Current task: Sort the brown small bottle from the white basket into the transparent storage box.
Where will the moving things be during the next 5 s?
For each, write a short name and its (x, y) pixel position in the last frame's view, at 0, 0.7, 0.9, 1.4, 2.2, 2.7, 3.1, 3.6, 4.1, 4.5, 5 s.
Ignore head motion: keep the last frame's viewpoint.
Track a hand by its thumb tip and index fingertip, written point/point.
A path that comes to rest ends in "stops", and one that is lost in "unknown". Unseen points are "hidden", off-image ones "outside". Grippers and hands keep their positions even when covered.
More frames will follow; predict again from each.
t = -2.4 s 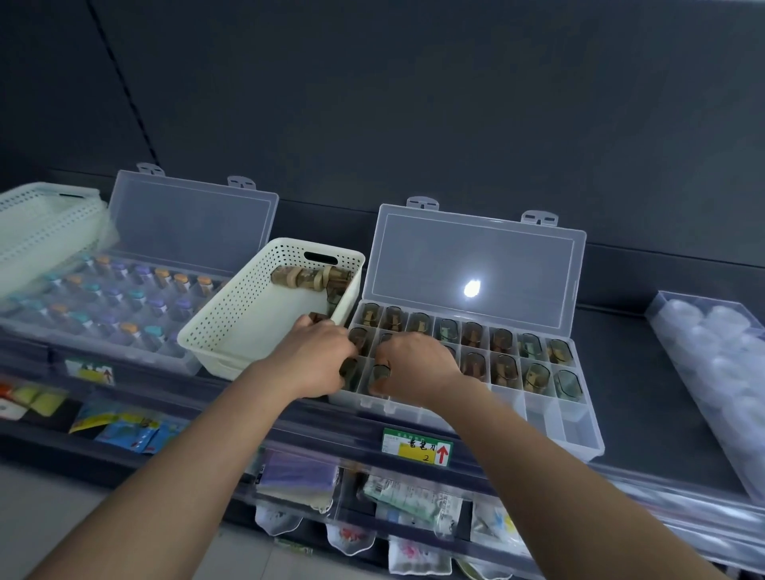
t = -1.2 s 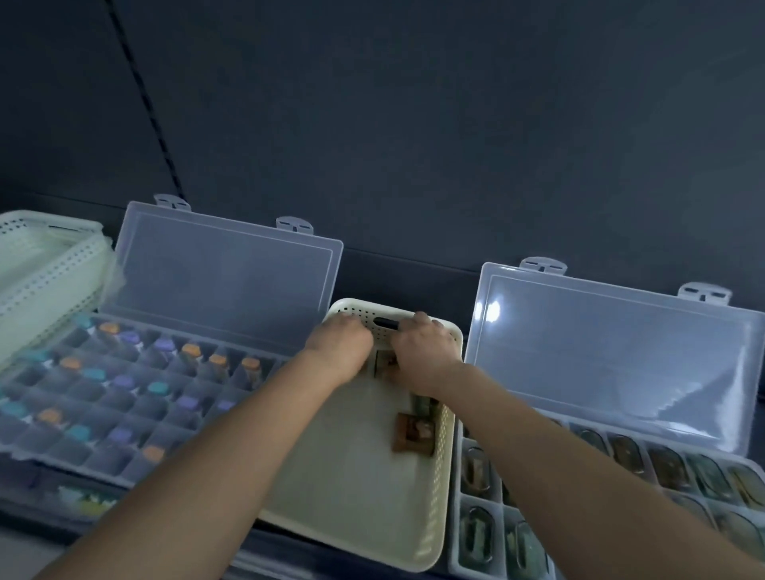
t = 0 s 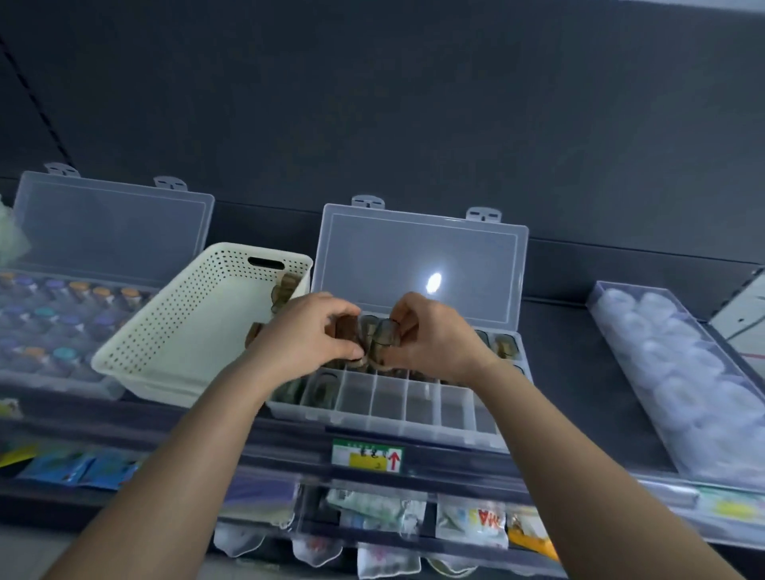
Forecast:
small brown bottle: (350, 334) (357, 388) (354, 390) (355, 398) stops
small brown bottle: (382, 341) (391, 396) (390, 399) stops
small brown bottle: (256, 335) (256, 335) (256, 335) (254, 334) (250, 333) (239, 276) (323, 305) (421, 385) (420, 401) stops
small green-tinted bottle: hidden hidden hidden hidden (273, 302) (270, 273) (354, 298) (465, 386) (460, 409) (460, 410) (455, 414)
left hand: (366, 353)/(363, 308) (373, 410)/(377, 365) (371, 407)/(375, 370) (319, 343)/(320, 326) (243, 338)/(248, 326) (242, 294)/(248, 261) (336, 327)/(342, 278) (428, 401)/(438, 353) (431, 417)/(432, 369) (427, 407)/(429, 369) (303, 316)/(312, 295)
right hand: (376, 356)/(390, 323) (388, 410)/(392, 384) (384, 399)/(393, 386) (342, 357)/(342, 350) (274, 305)/(288, 287) (270, 281)/(284, 260) (357, 307)/(359, 276) (463, 397)/(459, 353) (454, 418)/(452, 388) (453, 401)/(448, 386) (352, 325)/(349, 318)

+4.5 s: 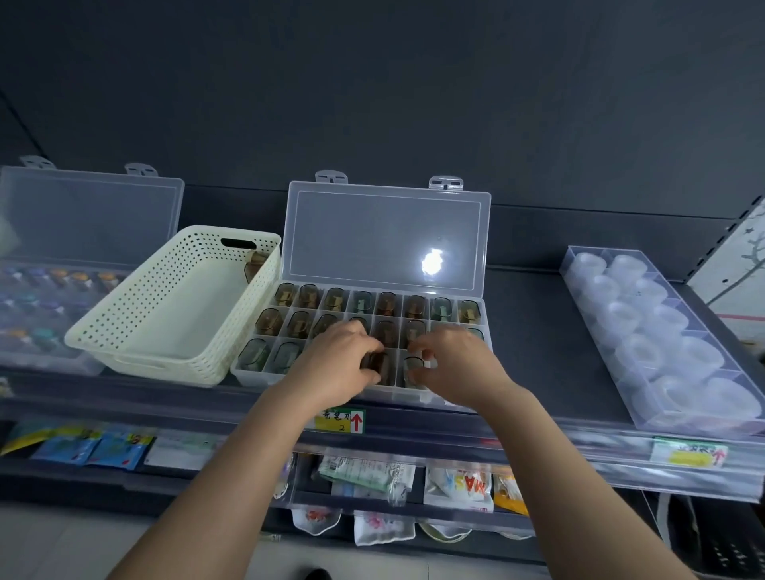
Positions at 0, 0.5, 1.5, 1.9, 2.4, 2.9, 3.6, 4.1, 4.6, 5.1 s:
small light brown bottle: hidden hidden (232, 276) (213, 253) (245, 222) (375, 290) (450, 359) (444, 374) stops
small brown bottle: hidden hidden (244, 299) (229, 286) (282, 239) (419, 302) (487, 368) (481, 378) stops
left hand: (383, 369)/(388, 335) (261, 288)/(271, 268) (223, 282)/(235, 264) (211, 266)/(213, 251) (244, 210)/(255, 209) (396, 311)/(389, 278) (463, 378)/(458, 331) (457, 384)/(449, 343) (446, 362)/(437, 325) (228, 316)/(230, 293)
right hand: (409, 363)/(407, 349) (307, 293)/(306, 288) (233, 285)/(258, 279) (224, 289)/(237, 278) (284, 226)/(280, 223) (420, 307)/(419, 278) (485, 378)/(481, 358) (477, 382)/(468, 359) (463, 359)/(462, 342) (307, 317)/(308, 307)

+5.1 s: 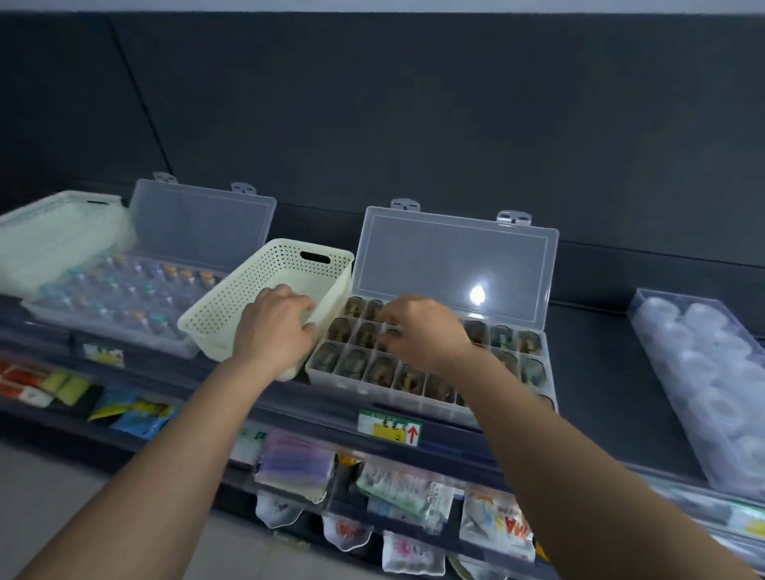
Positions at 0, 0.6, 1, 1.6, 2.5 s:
white perforated basket: (269, 299) (265, 307) (259, 273) (83, 248) outside
left hand: (310, 319)/(312, 299) (209, 306)/(203, 298) (183, 276)/(200, 278) outside/(18, 247) outside
right hand: (379, 328)/(379, 319) (306, 320)/(321, 301) (312, 282)/(317, 259) (149, 247)/(145, 231) outside

